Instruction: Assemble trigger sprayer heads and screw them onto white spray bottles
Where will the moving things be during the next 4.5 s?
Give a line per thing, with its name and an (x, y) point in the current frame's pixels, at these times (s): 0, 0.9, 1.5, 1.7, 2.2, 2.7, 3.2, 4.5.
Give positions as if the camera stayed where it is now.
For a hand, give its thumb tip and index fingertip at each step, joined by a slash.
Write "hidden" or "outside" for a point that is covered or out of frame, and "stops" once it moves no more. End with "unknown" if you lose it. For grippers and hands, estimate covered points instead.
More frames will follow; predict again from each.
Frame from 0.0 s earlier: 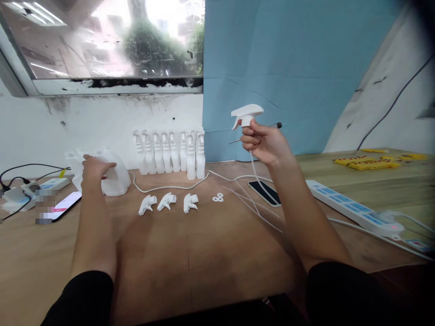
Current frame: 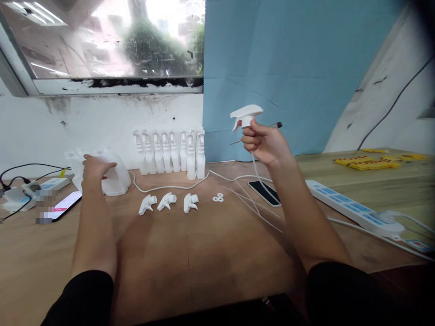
white trigger sprayer head: (246, 114) (234, 140) (179, 155) (178, 156) (180, 160) (179, 159) (176, 201) (178, 215)
small screwdriver: (266, 130) (244, 147) (224, 152) (223, 154) (208, 160) (204, 162) (214, 202) (207, 226)
left hand: (124, 164)/(96, 153) (163, 142)/(154, 135) (180, 148)/(182, 149) (181, 147)/(179, 150) (186, 155)/(182, 155) (183, 151)/(179, 153) (182, 190)/(183, 202) (186, 205)/(181, 218)
right hand: (246, 115)/(246, 129) (233, 148)/(233, 145) (211, 139)/(207, 143) (204, 151)/(206, 157) (199, 161)/(195, 161) (197, 161)/(193, 162) (203, 203)/(197, 201) (199, 224)/(194, 228)

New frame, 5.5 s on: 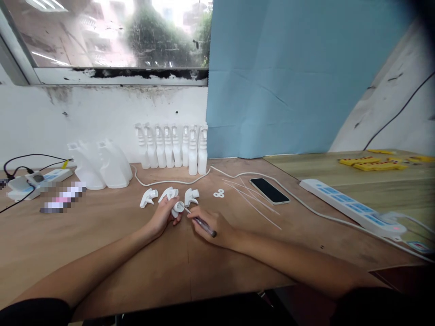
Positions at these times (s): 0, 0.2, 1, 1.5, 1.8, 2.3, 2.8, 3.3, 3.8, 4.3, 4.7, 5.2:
white trigger sprayer head: (178, 208) (177, 209) (180, 213) (183, 216) (180, 218) (176, 215) (179, 212) (155, 193) (130, 195) (139, 197) (148, 200) (149, 201)
white trigger sprayer head: (148, 197) (148, 197) (148, 197) (148, 197) (148, 197) (148, 197) (148, 197) (148, 197) (148, 197) (150, 199) (161, 207) (161, 207)
small screwdriver: (203, 224) (201, 226) (207, 219) (213, 214) (211, 215) (210, 238) (233, 201) (240, 182) (235, 178) (235, 178) (235, 178) (244, 174)
white ring gasket: hidden hidden hidden hidden hidden hidden (209, 189) (204, 181) stops
left hand: (181, 197)/(177, 204) (181, 198)/(177, 204) (184, 202)/(179, 206) (190, 207)/(184, 210) (188, 207)/(182, 211) (187, 204)/(182, 210) (185, 202)/(182, 206) (163, 194)/(164, 189) (135, 199)/(137, 192) (140, 202)/(143, 201) (147, 203)/(150, 203) (189, 163)/(189, 151)
right hand: (196, 223)/(188, 220) (196, 223)/(188, 222) (192, 223)/(194, 228) (199, 226)/(204, 227) (197, 228)/(197, 229) (192, 235)/(179, 227) (217, 196)/(210, 196) (227, 178)/(221, 188) (224, 177)/(228, 182) (210, 188)/(207, 185) (228, 180)/(228, 187) (240, 172)/(237, 177)

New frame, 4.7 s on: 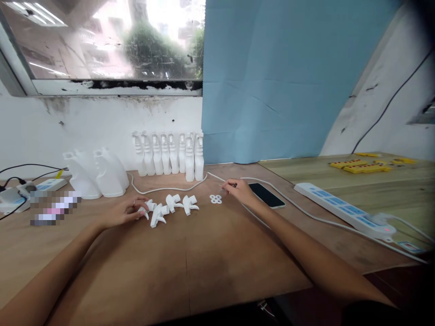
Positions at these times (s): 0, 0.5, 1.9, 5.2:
white trigger sprayer head: (190, 140) (190, 140) (211, 155) (222, 171)
white plastic bottle: (190, 167) (190, 167) (180, 188) (83, 185)
small screwdriver: (231, 184) (240, 179) (213, 138) hidden
left hand: (144, 211)/(147, 211) (186, 170)/(186, 157) (182, 190)/(184, 170) (83, 144)/(67, 130)
right hand: (225, 185)/(225, 193) (236, 177)/(233, 182) (206, 169)/(206, 155) (221, 168)/(227, 173)

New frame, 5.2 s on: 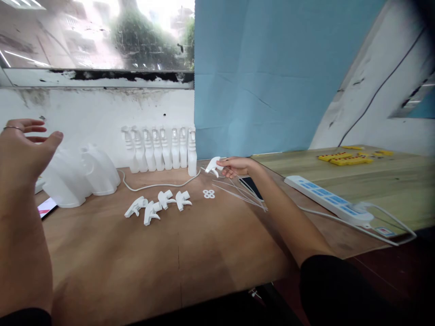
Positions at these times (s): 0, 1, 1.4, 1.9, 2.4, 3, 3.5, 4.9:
white trigger sprayer head: (215, 166) (166, 171) (162, 176) (164, 177) (165, 181) (170, 186) (158, 180) hidden
small screwdriver: hidden (194, 166) (202, 162) (190, 185) (193, 184) (197, 177) (194, 176) (216, 182)
left hand: (64, 140)/(44, 125) (165, 162)/(170, 167) (167, 164)/(165, 170) (169, 167)/(165, 173) (169, 171)/(167, 172) (174, 177)/(172, 180) (170, 171)/(165, 176) unknown
right hand: (213, 163)/(219, 167) (181, 169)/(179, 168) (194, 156)/(188, 165) (183, 185)/(181, 190) (185, 184)/(189, 192) (186, 176)/(188, 185) (184, 173)/(178, 180) (210, 195)/(207, 194)

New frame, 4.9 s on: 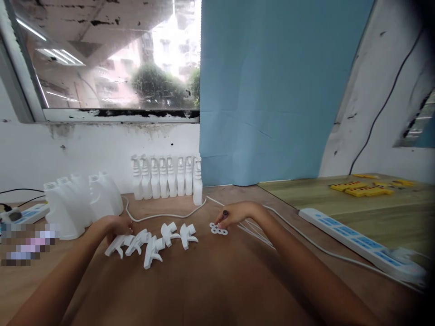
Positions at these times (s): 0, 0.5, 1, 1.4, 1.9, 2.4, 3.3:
white trigger sprayer head: (138, 241) (165, 231) stops
white trigger sprayer head: (197, 165) (197, 165) (197, 165) (197, 164) (189, 161) (173, 179) (170, 186)
white trigger sprayer head: (169, 233) (175, 228) (178, 227) stops
white plastic bottle: (198, 190) (198, 190) (198, 190) (196, 190) (182, 191) (161, 219) (158, 206)
small screwdriver: (224, 216) (224, 214) (216, 199) (205, 168) (197, 172) (192, 185) (191, 191)
right hand: (218, 231)/(214, 228) (219, 230)/(215, 227) (213, 203)/(208, 207) (196, 173)/(200, 166) (182, 176)/(192, 172) (166, 189)/(183, 186) (166, 200)/(176, 181)

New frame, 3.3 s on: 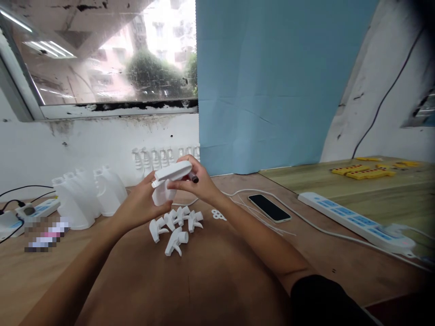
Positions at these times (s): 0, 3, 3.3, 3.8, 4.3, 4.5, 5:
white trigger sprayer head: (171, 173) (219, 137) (222, 142) (224, 169) (215, 161) (211, 157) (169, 192)
white plastic bottle: (162, 193) (97, 213) stops
small screwdriver: (192, 178) (249, 142) (241, 144) (232, 161) (227, 157) (225, 155) (183, 188)
thin dip tube: hidden (242, 186) (246, 188) (246, 200) (240, 206) (236, 209) hidden
left hand: (169, 198)/(172, 182) (129, 188)/(123, 189) (136, 206)/(130, 205) (134, 215)/(133, 213) (140, 211)/(141, 205) (150, 204)/(154, 195) (169, 182)/(170, 186)
right hand: (168, 187)/(177, 170) (224, 137)/(232, 145) (225, 145)/(226, 143) (224, 166)/(229, 169) unknown

